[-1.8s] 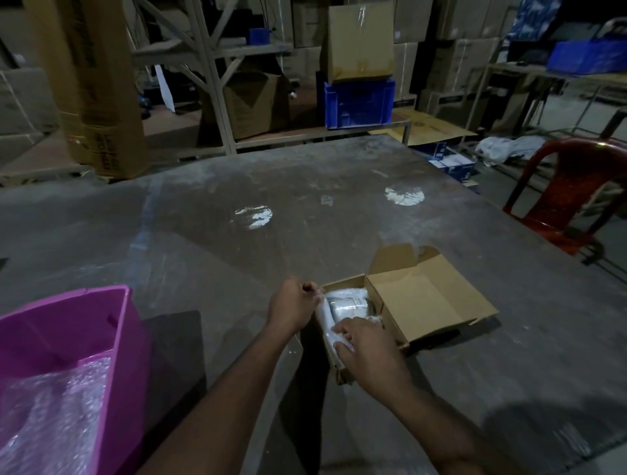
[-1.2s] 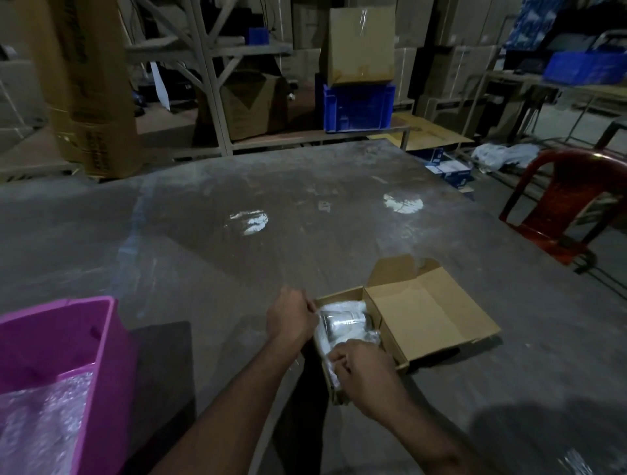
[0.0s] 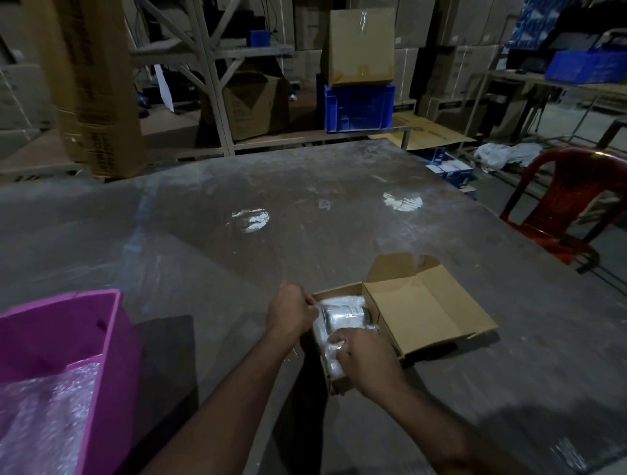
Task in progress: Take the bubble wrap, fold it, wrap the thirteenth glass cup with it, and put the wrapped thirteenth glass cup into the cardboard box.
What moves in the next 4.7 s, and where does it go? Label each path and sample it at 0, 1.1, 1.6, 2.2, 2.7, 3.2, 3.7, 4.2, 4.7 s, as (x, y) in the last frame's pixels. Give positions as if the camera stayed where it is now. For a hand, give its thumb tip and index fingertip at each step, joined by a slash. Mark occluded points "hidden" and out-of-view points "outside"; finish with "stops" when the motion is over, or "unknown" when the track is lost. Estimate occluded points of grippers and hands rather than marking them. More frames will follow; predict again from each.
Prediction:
left hand: (313, 307)/(315, 305) (311, 315)/(315, 306) (320, 319)/(315, 307) (326, 330)/(311, 308) (317, 325)/(309, 302) (314, 324)/(308, 305) (320, 330)/(309, 299) (312, 326)/(309, 299) (317, 324)/(309, 299)
right hand: (340, 352)/(327, 339) (332, 340)/(329, 335) (339, 389)/(330, 390) (343, 379)/(331, 369) (341, 378)/(332, 384) (345, 401)/(337, 391) (364, 346)/(370, 332) (372, 337)/(362, 319) (336, 359)/(330, 366)

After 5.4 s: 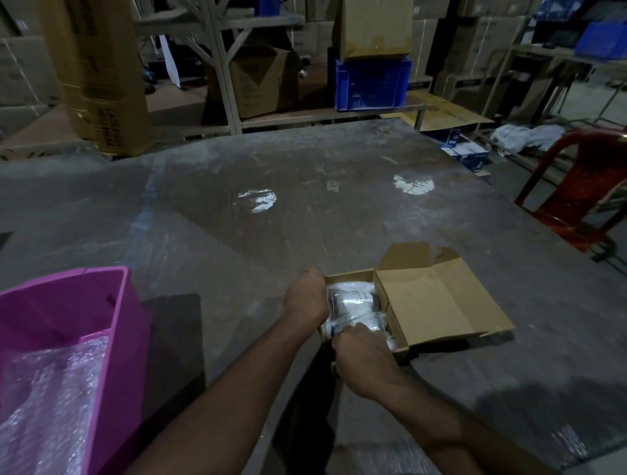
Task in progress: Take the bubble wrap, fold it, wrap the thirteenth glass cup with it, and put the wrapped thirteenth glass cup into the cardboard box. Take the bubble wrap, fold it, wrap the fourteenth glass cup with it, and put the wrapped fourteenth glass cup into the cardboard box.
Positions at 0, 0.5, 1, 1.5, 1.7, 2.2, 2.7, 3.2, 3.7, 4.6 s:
rolled bubble wrap strip: (328, 326) (326, 321) (325, 321) (325, 322) (327, 322) (324, 311) (324, 311) (324, 311) (324, 311) hidden
small bubble wrap sheet: (53, 402) (53, 402) (53, 402) (53, 402) (53, 402) (53, 402) (53, 402) (35, 431) (58, 337) (278, 382)
left hand: (316, 300)/(314, 281) (316, 291)/(313, 283) (318, 289)/(312, 276) (325, 291)/(317, 287) (301, 285)/(293, 284) (170, 326)/(162, 330) (34, 444)/(10, 457) outside outside (249, 413)/(264, 331)
right hand: (341, 351)/(339, 343) (349, 351)/(335, 347) (344, 352)/(337, 353) (364, 350)/(344, 339) (347, 350)/(325, 345) (233, 378)/(211, 386) (45, 437)/(15, 442) (45, 406)/(33, 398) outside/(70, 313) (293, 327)/(285, 324)

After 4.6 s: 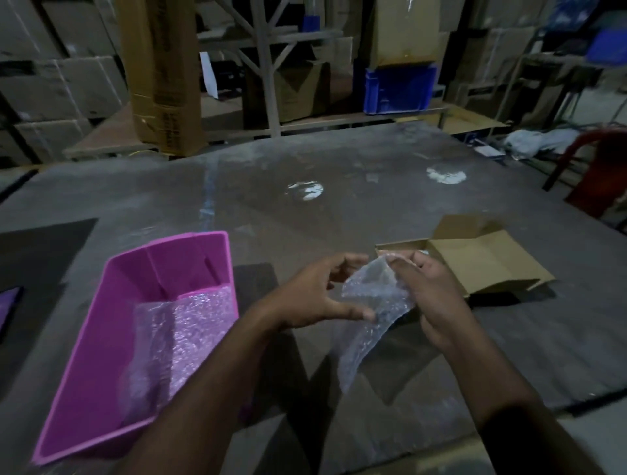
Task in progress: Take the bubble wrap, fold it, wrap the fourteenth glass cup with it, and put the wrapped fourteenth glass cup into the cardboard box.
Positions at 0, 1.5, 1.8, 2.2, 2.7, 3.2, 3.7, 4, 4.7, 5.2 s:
small bubble wrap sheet: (372, 309) (401, 266) (391, 261) (393, 254) (402, 248) (401, 249) (406, 247) (403, 236) (403, 238) (398, 236)
left hand: (369, 313)/(368, 261) (369, 223)/(362, 229) (356, 219)/(331, 209) (360, 228)/(358, 212) (376, 230)/(368, 209) (373, 224)/(367, 223) (355, 213)/(375, 209) (380, 229)/(378, 216) (365, 214)/(380, 208) (373, 226)/(365, 226)
right hand: (390, 258)/(383, 257) (434, 248)/(430, 227) (434, 219)/(442, 206) (429, 224)/(427, 208) (444, 234)/(442, 218) (438, 227)/(440, 225) (452, 212)/(435, 211) (438, 221)/(437, 229) (427, 234)/(425, 224) (442, 226)/(424, 217)

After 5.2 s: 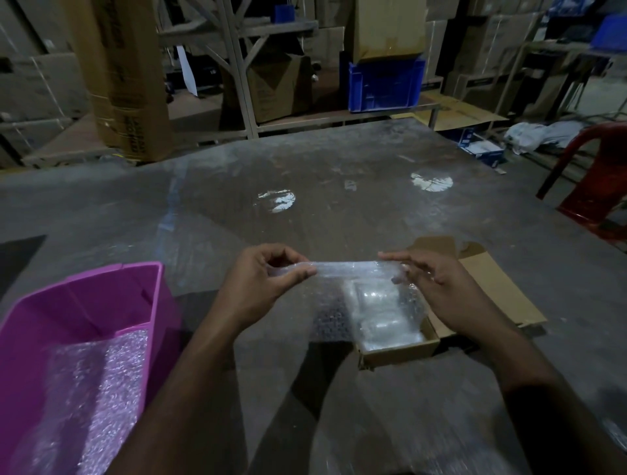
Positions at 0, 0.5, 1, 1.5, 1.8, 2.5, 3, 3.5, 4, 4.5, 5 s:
small bubble wrap sheet: (350, 276) (351, 269) (344, 273) (344, 266) (344, 268) (341, 268) (335, 270) (345, 283) (380, 309) (429, 304) (413, 301)
left hand: (315, 269)/(307, 267) (319, 269)/(317, 266) (303, 258)/(301, 221) (321, 275)/(320, 254) (307, 255)/(310, 250) (315, 266)/(315, 270) (307, 268)/(305, 251) (327, 261)/(326, 259) (357, 284)/(351, 274) (397, 294)/(398, 279) (403, 276)/(386, 274)
right hand: (404, 264)/(380, 254) (389, 269)/(386, 273) (406, 258)/(381, 251) (395, 263)/(384, 260) (402, 257)/(379, 249) (401, 265)/(378, 252) (384, 277)/(396, 297) (385, 301)/(381, 321) (420, 339)/(403, 325) (468, 321)/(467, 311) (428, 332)/(423, 317)

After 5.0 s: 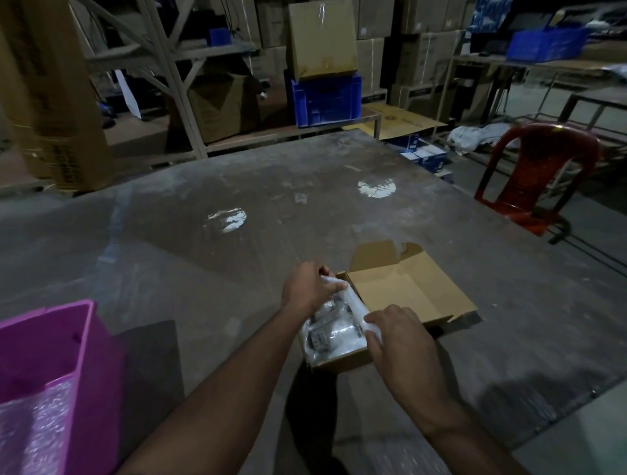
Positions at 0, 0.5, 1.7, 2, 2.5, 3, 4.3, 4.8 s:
left hand: (348, 284)/(331, 284) (347, 279)/(335, 278) (330, 279)/(329, 280) (330, 280)/(330, 281) (331, 279)/(330, 281) (327, 288)/(336, 285) stops
right hand: (370, 336)/(364, 322) (377, 365)/(368, 351) (376, 323)/(369, 322) (369, 317)/(364, 297) (371, 317)/(367, 304) (361, 313)/(354, 303) (356, 309)/(352, 289) (357, 305)/(344, 283)

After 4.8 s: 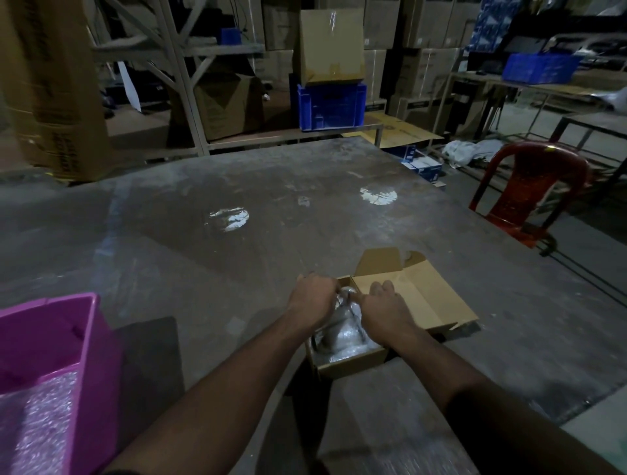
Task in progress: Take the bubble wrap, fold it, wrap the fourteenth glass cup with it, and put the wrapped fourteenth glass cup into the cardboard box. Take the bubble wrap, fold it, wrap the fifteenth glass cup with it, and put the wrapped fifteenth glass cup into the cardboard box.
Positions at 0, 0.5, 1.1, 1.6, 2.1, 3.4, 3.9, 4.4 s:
small bubble wrap sheet: (357, 313) (357, 311) (363, 331) stops
clear bubble wrap sheet: (35, 425) (35, 425) (35, 425) (35, 425) (34, 454) (48, 349) (244, 289) (296, 331)
clear bubble wrap sheet: hidden hidden hidden hidden outside outside (192, 358) (304, 432)
left hand: (334, 290)/(338, 286) (299, 280)/(298, 278) (211, 334)/(212, 330) outside outside outside (170, 251)/(108, 179) (236, 304)/(232, 308)
right hand: (363, 309)/(349, 287) (362, 309)/(347, 296) (284, 340)/(267, 339) (79, 414)/(58, 423) outside/(50, 473) (29, 409)/(91, 307) unknown

